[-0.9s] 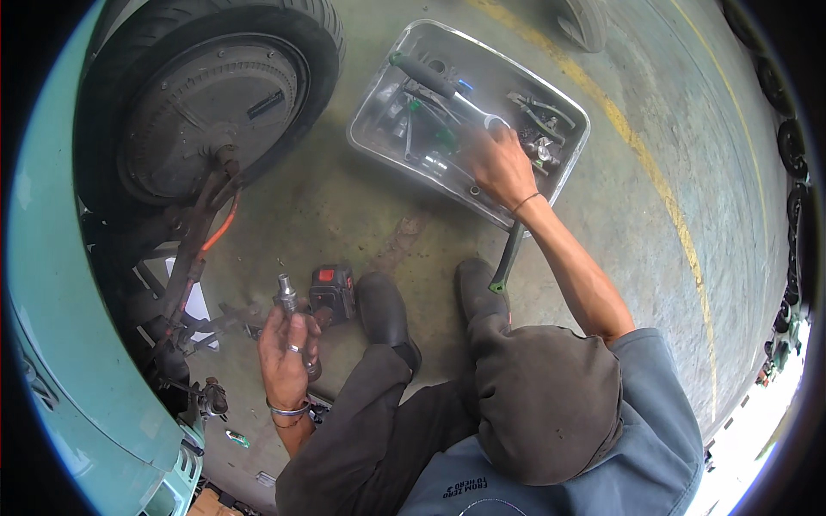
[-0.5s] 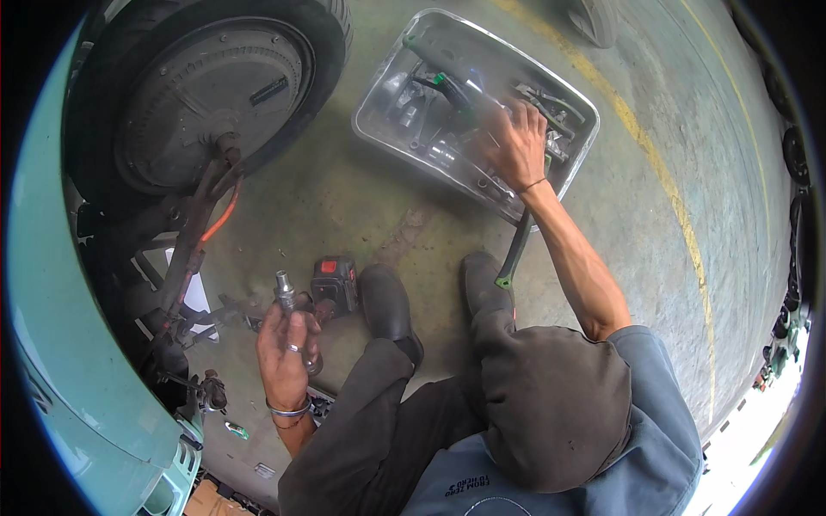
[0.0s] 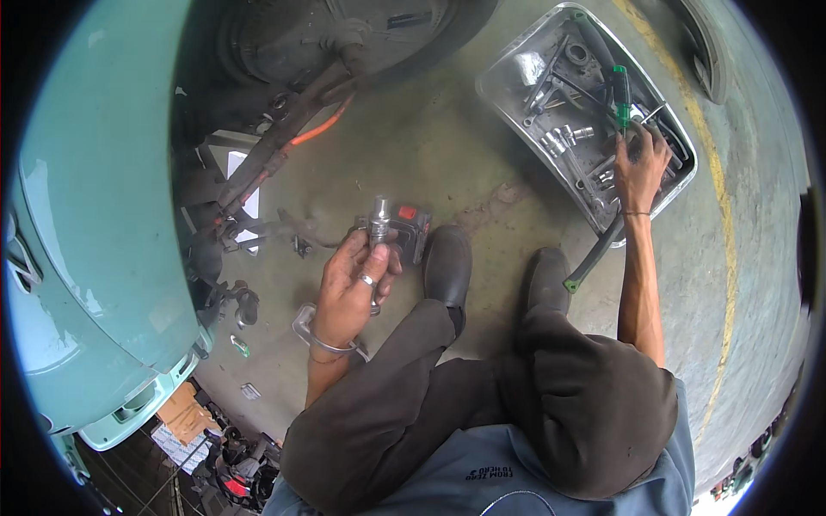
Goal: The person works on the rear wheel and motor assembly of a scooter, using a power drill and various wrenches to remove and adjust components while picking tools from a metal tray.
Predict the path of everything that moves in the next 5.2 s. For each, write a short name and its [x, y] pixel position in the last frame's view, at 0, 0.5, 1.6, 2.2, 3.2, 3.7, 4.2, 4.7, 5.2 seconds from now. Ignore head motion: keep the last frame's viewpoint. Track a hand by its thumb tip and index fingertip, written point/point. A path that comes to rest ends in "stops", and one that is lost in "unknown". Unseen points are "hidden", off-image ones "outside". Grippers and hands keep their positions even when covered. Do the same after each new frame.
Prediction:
steel socket extension bar: [376, 268] [418, 277] [408, 276] [400, 263] [409, 243] [440, 233] [431, 246] [425, 244] [382, 178]
small chrome socket: [381, 212] [447, 223] hidden hidden hidden hidden hidden hidden hidden
large chrome socket: hidden hidden hidden hidden [540, 128] [479, 193] [461, 197] [457, 184] [402, 115]
black and red cordless impact driver: [398, 245] [398, 245] [398, 245] [398, 245] [398, 245] [398, 245] [398, 245] [398, 245] [369, 264]
left hand: [384, 245]/[392, 234] [427, 254]/[441, 252] [410, 298]/[426, 293] [402, 279]/[411, 273] [410, 255]/[424, 250] [437, 251]/[442, 236] [435, 261]/[433, 244] [442, 254]/[441, 241] [396, 295]/[349, 257]
right hand: [622, 138]/[635, 123] [459, 244]/[445, 213] [642, 171]/[641, 154] [583, 147]/[577, 130] [555, 113]/[531, 116] [476, 209]/[453, 193] [452, 212]/[447, 199] [438, 213]/[432, 176] [374, 134]/[386, 112]

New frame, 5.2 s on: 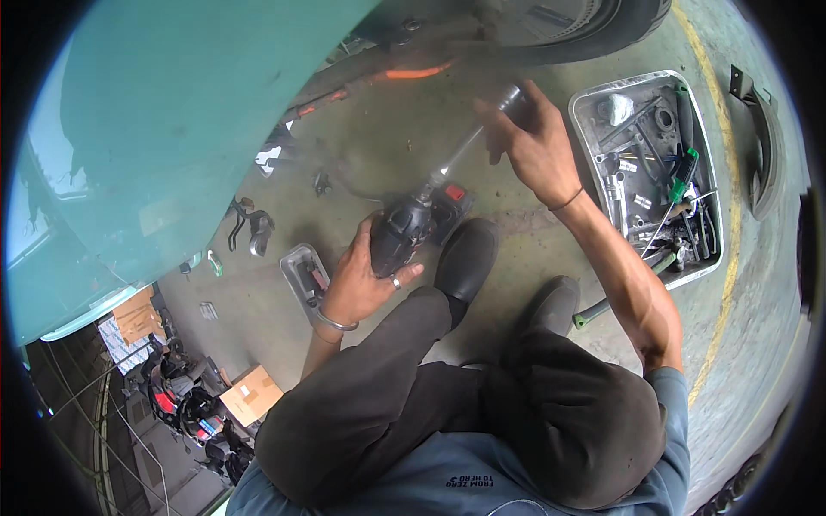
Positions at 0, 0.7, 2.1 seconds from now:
steel socket extension bar: [462, 150] [461, 161] [482, 154]
large chrome socket: [512, 99] [495, 99] hidden
black and red cordless impact driver: [408, 230] [416, 235] [422, 220]
right hand: [481, 104]/[494, 88] [470, 124]/[495, 119] [486, 57]/[470, 80]

